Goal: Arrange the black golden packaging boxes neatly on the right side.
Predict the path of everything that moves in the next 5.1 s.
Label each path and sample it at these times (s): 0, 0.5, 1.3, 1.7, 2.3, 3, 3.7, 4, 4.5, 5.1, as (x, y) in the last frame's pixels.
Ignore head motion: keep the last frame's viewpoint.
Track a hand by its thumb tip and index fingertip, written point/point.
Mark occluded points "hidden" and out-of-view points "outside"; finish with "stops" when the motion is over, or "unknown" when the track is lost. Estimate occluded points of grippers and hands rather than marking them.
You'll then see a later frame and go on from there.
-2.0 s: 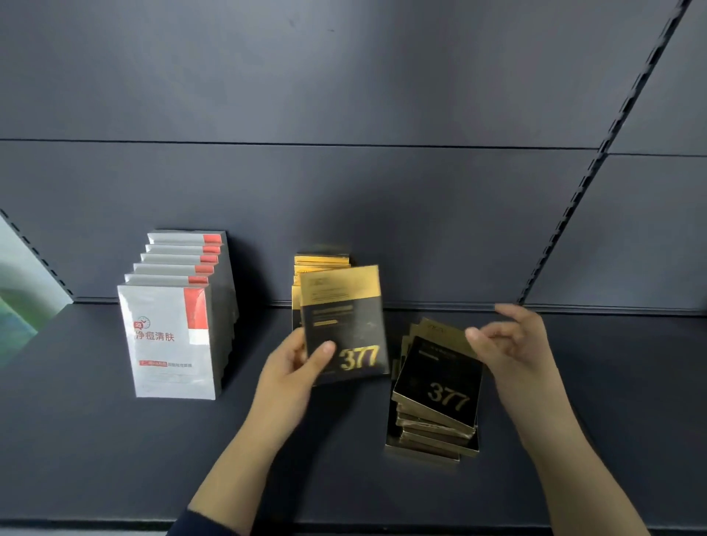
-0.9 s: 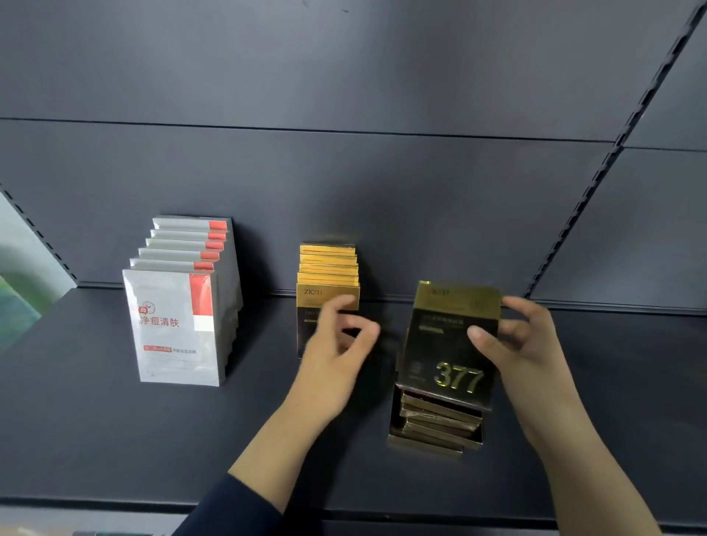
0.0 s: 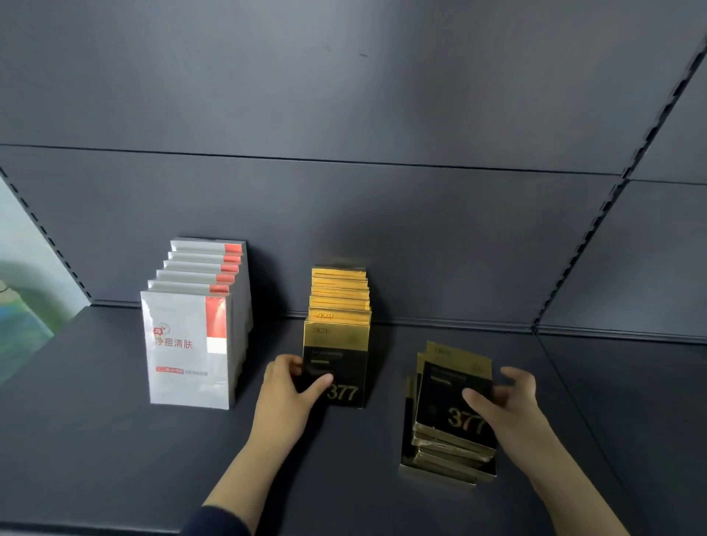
black and gold 377 box: (335, 362) (346, 328) (346, 328) (346, 328) (346, 328) (346, 328) hidden hidden hidden hidden
black and gold 377 box: (455, 396) (459, 395) (376, 363) (324, 374) (341, 360) (341, 360) (341, 360) (341, 360) (341, 360) hidden
black and gold 377 box: hidden hidden (452, 403) (452, 403) (454, 405) (491, 383) (354, 419) (311, 403) (314, 442) (314, 442)
black and gold 377 box: hidden hidden hidden hidden hidden (471, 445) (471, 445) (450, 427) (455, 425) (328, 456)
left hand: (329, 376)/(304, 363) (335, 365)/(317, 337) (363, 390)/(363, 367) (318, 395)/(302, 388) (349, 384)/(340, 353) (451, 409)/(432, 369) (326, 428)/(333, 419) (315, 412)/(305, 406) (317, 404)/(300, 377) (324, 420)/(327, 404)
right hand: (464, 390)/(496, 365) (469, 395)/(492, 369) (471, 376)/(486, 344) (486, 386)/(493, 365) (476, 400)/(487, 399) (499, 387)/(490, 389) (479, 412)/(475, 415) (450, 425)/(483, 426) (484, 403)/(496, 385) (428, 406)/(430, 386)

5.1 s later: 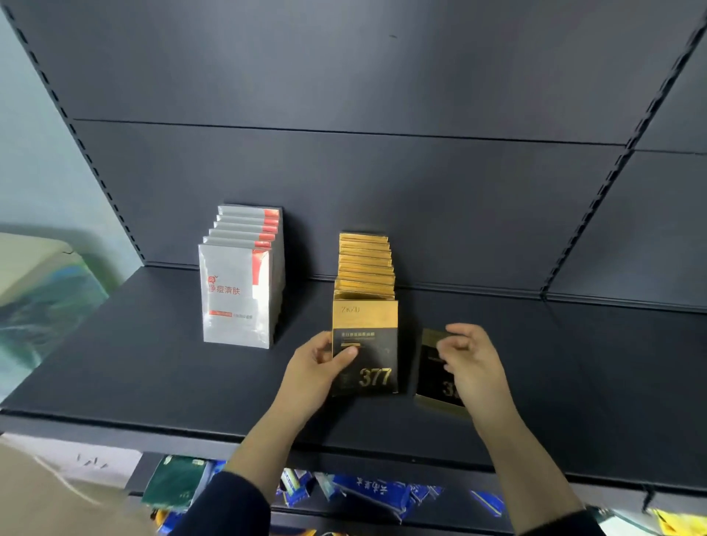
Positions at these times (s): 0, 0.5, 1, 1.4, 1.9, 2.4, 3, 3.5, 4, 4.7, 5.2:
black and gold 377 box: (365, 346) (360, 344) (349, 325) (349, 325) (349, 325) (353, 298) (356, 296) (360, 302) stops
black and gold 377 box: (436, 369) (445, 370) (451, 371) (387, 355) (355, 353) (358, 352) (356, 342) stops
left hand: (353, 349)/(355, 338) (347, 345)/(319, 324) (446, 389)/(431, 352) (374, 358)/(366, 329) (345, 362)/(326, 355) (328, 306)/(358, 308) (316, 287)/(330, 282) (341, 269)/(356, 283) (324, 275)/(349, 289) (185, 267)/(194, 259) (204, 275)/(234, 280)
right hand: (441, 341)/(444, 326) (442, 364)/(478, 353) (466, 366)/(479, 351) (407, 352)/(408, 336) (372, 351)/(394, 332) (401, 299)/(374, 308) (403, 288)/(385, 285) (391, 271)/(370, 281) (395, 271)/(372, 284) (263, 241)/(281, 233) (279, 270)/(254, 284)

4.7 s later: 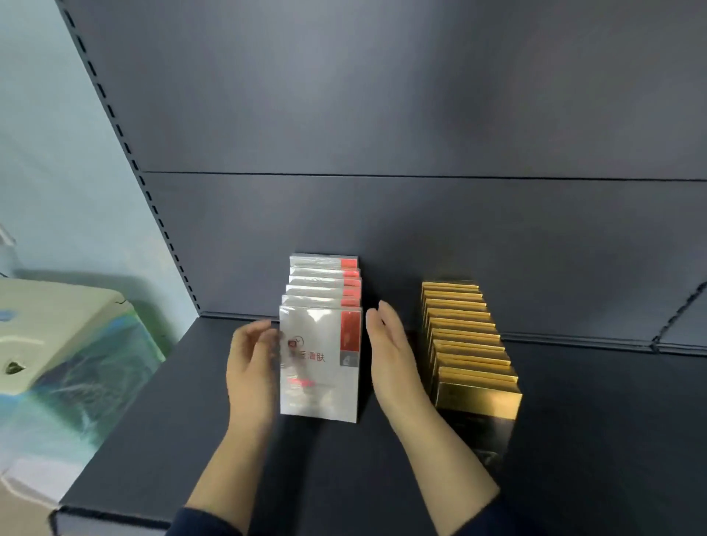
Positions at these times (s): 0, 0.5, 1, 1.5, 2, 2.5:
row of white and red boxes: (320, 348) (320, 342) (320, 343) (343, 347) stops
left hand: (271, 335)/(280, 326) (278, 336)/(309, 339) (281, 312)/(313, 324) (305, 316)/(334, 330) (291, 342)/(321, 339) (299, 346)/(329, 350)
right hand: (367, 309)/(376, 293) (360, 328)/(332, 344) (363, 315)/(341, 321) (385, 321)/(359, 331) (389, 342)/(390, 324) (375, 337)/(369, 329)

